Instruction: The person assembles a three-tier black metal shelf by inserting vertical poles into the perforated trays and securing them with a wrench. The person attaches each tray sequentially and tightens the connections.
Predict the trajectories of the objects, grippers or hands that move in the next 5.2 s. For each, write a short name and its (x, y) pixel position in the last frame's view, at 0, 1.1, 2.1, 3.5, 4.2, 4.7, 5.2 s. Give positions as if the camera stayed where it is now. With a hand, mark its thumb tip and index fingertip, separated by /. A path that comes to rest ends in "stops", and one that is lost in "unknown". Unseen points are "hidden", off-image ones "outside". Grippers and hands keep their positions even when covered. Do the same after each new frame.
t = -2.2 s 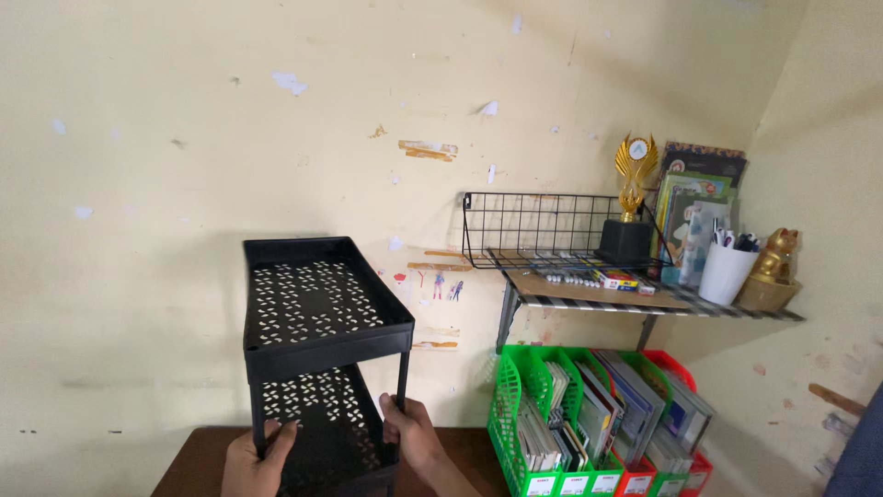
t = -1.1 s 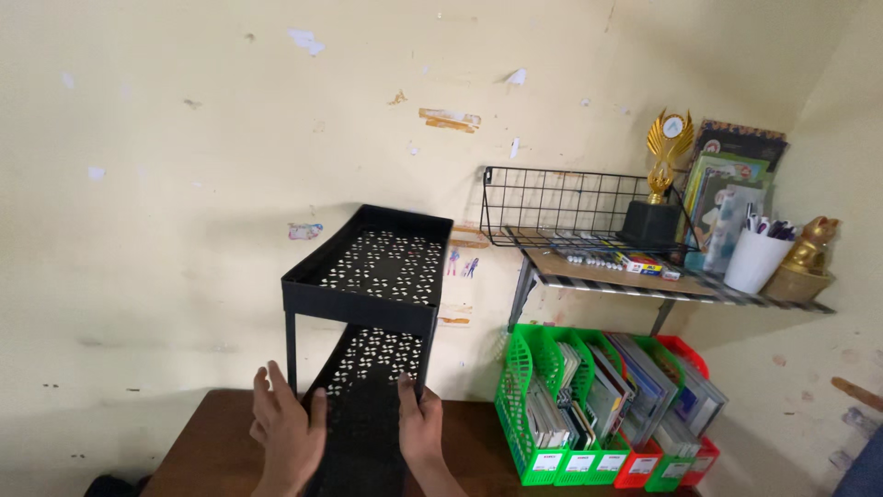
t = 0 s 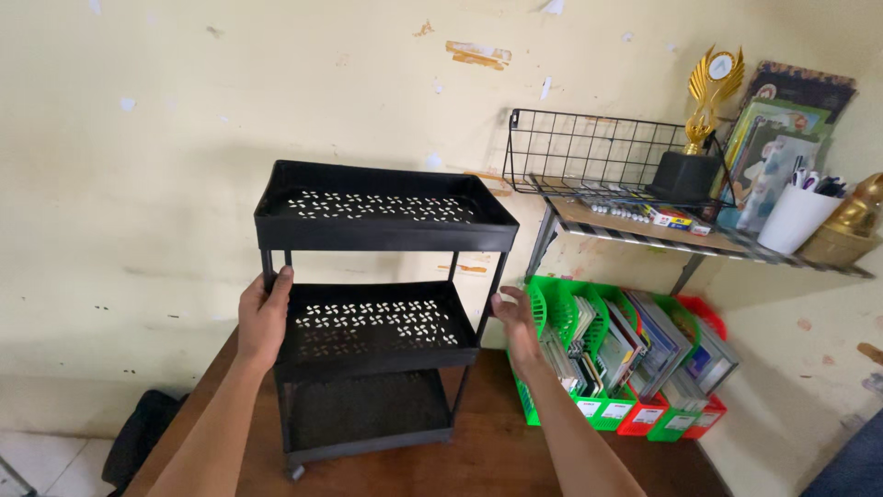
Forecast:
black three-tier shelf cart: (375, 318) (393, 334) (403, 352) (433, 356) (400, 352) (396, 352) (402, 373)
left hand: (287, 269)/(284, 300) (366, 338)/(349, 313) (323, 333)/(339, 353) (342, 428)/(331, 405) (317, 414)/(307, 436) (310, 430)/(277, 428) (388, 480)/(379, 452)
right hand: (495, 299)/(497, 293) (468, 347)/(460, 357) (463, 352)/(461, 378) (494, 450)/(503, 425) (487, 414)/(486, 437) (476, 421)/(471, 442) (453, 496)/(477, 475)

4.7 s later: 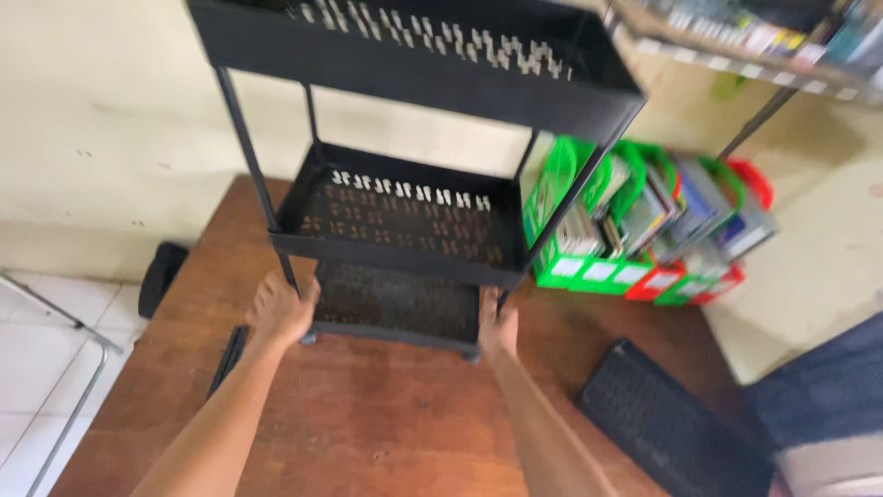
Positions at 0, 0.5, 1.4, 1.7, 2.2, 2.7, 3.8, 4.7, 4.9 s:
black three-tier shelf cart: (407, 207) (416, 222) (415, 189) (409, 201) (382, 196) (378, 204) (396, 211) (423, 213) (418, 209)
left hand: (312, 280)/(277, 275) (394, 332)/(384, 305) (356, 278)/(352, 292) (343, 289)/(333, 278) (359, 310)/(346, 295) (294, 297)/(293, 285) (306, 294)/(270, 272) (350, 322)/(352, 318) (334, 322)/(345, 312)
right hand: (491, 287)/(483, 307) (460, 354)/(487, 337) (453, 307)/(445, 306) (442, 314)/(440, 310) (394, 376)/(368, 360) (464, 274)/(496, 246) (488, 326)/(481, 316) (463, 333)/(463, 327) (459, 329)/(457, 324)

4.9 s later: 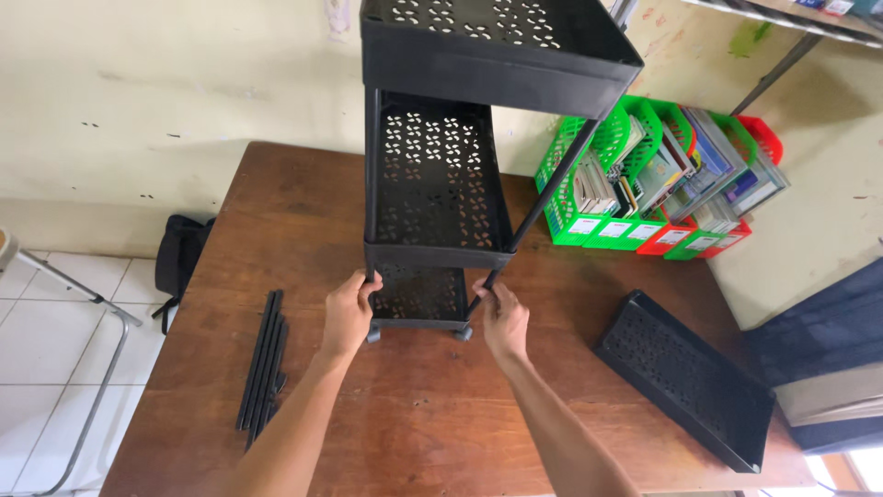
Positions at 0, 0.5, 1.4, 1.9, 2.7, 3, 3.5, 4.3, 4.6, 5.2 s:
black metal pole: (262, 359) (262, 359) (262, 359) (262, 359) (262, 359) (262, 359) (253, 379) (275, 410) (299, 366) (348, 290)
left hand: (362, 284)/(374, 274) (389, 274)/(370, 254) (319, 260)/(332, 246) (304, 301)/(298, 285) (198, 437)/(193, 422) (192, 447)/(184, 427) (194, 442)/(186, 422) (137, 401)/(158, 379) (158, 377)/(176, 360) (193, 294)/(205, 276)
right hand: (484, 287)/(481, 283) (436, 320)/(446, 277) (521, 268)/(520, 263) (504, 287)/(516, 280) (239, 447)/(251, 444) (182, 472)/(219, 466) (185, 471)/(207, 472) (304, 448)/(312, 432) (326, 386)/(338, 370) (410, 308)/(423, 289)

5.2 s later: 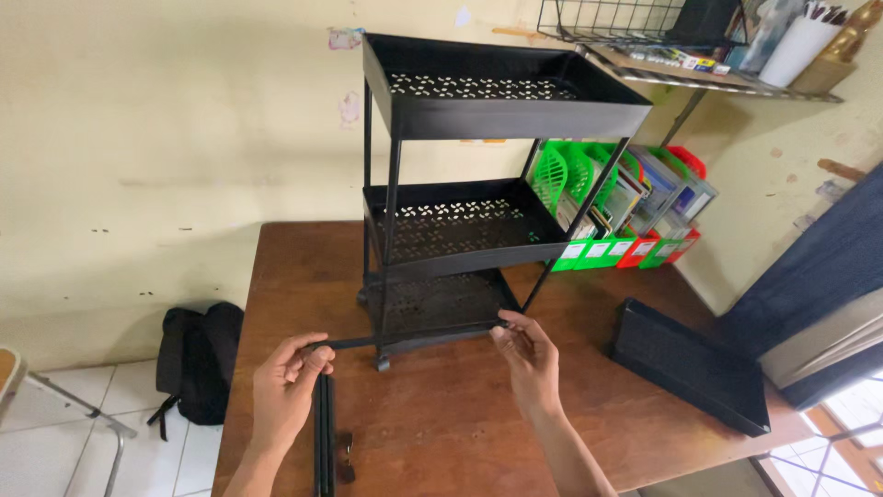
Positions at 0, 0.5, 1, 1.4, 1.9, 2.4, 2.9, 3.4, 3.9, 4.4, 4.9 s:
black three-tier shelf cart: (462, 221) (462, 221) (462, 221) (462, 221) (462, 221) (450, 203) (450, 182) (457, 192) (471, 193) (480, 183) (465, 183)
black metal pole: (411, 334) (491, 199) (510, 137) (564, 74) (546, 0) outside outside outside outside outside outside
left hand: (326, 352)/(326, 338) (431, 200)/(422, 181) (488, 131)/(481, 108) (577, 168)/(552, 174) (588, 90)/(571, 106) (532, 73)/(513, 87) (576, 109)/(548, 96) (495, 87)/(469, 93) (443, 50)/(432, 68) (498, 68)/(466, 75) (409, 30)/(387, 43)
right hand: (498, 332)/(500, 316) (616, 193)/(619, 174) (656, 120)/(656, 98) (649, 41)/(608, 42) (614, 43)/(594, 30) (635, 114)/(627, 102) (602, 120)/(607, 61) (570, 104)/(571, 78) (539, 105)/(540, 81) (514, 104)/(518, 44) (600, 95)/(594, 96)

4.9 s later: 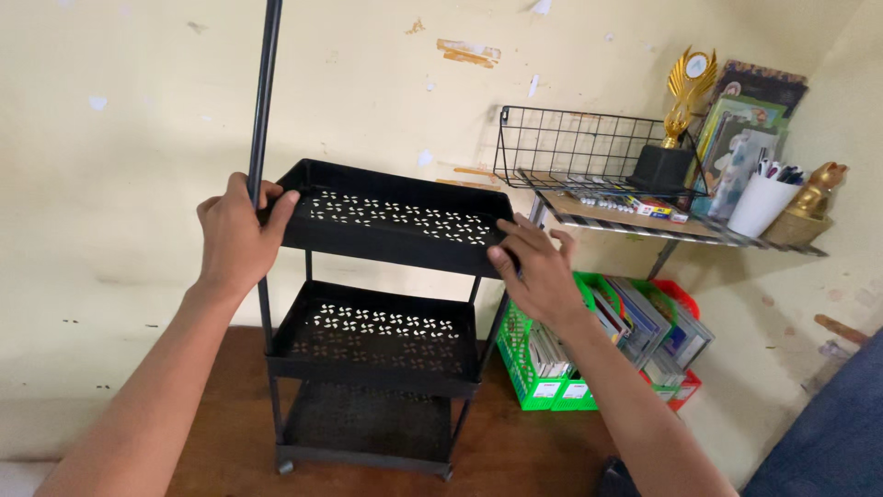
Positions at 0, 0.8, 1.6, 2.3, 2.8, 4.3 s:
black three-tier shelf cart: (379, 324) (395, 343) (396, 320) stops
black metal pole: (263, 97) (510, 126) (500, 142) stops
left hand: (290, 193)/(268, 204) (489, 228)/(480, 195) (467, 280)/(478, 268) (465, 282)/(472, 271) (465, 281)/(475, 269) (472, 281)/(475, 264)
right hand: (496, 251)/(500, 247) (483, 186)/(474, 173) (485, 201)/(475, 193) (483, 213)/(471, 206) (481, 227)/(478, 213) (466, 197)/(492, 195)

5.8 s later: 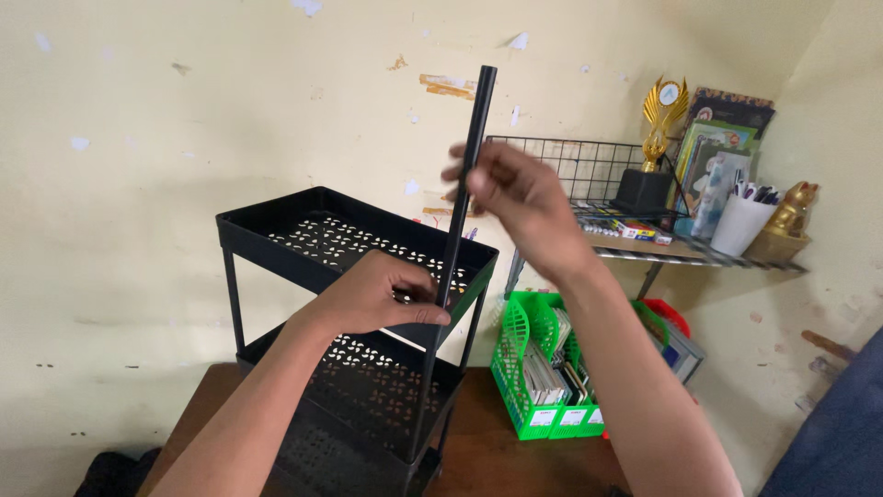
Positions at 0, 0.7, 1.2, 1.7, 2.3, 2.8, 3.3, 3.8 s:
left hand: (443, 326)/(440, 314) (454, 331)/(443, 318) (447, 319)/(439, 317) (451, 328)/(447, 314) (448, 328)/(440, 318) (450, 331)/(446, 318) (452, 332)/(446, 324) (455, 345)/(432, 319)
right hand: (465, 181)/(454, 159) (446, 290)/(450, 275) (435, 282)/(447, 272) (472, 215)/(461, 197) (444, 204)/(475, 214) (501, 92)/(474, 88) (479, 89)/(490, 106) (485, 189)/(463, 246)

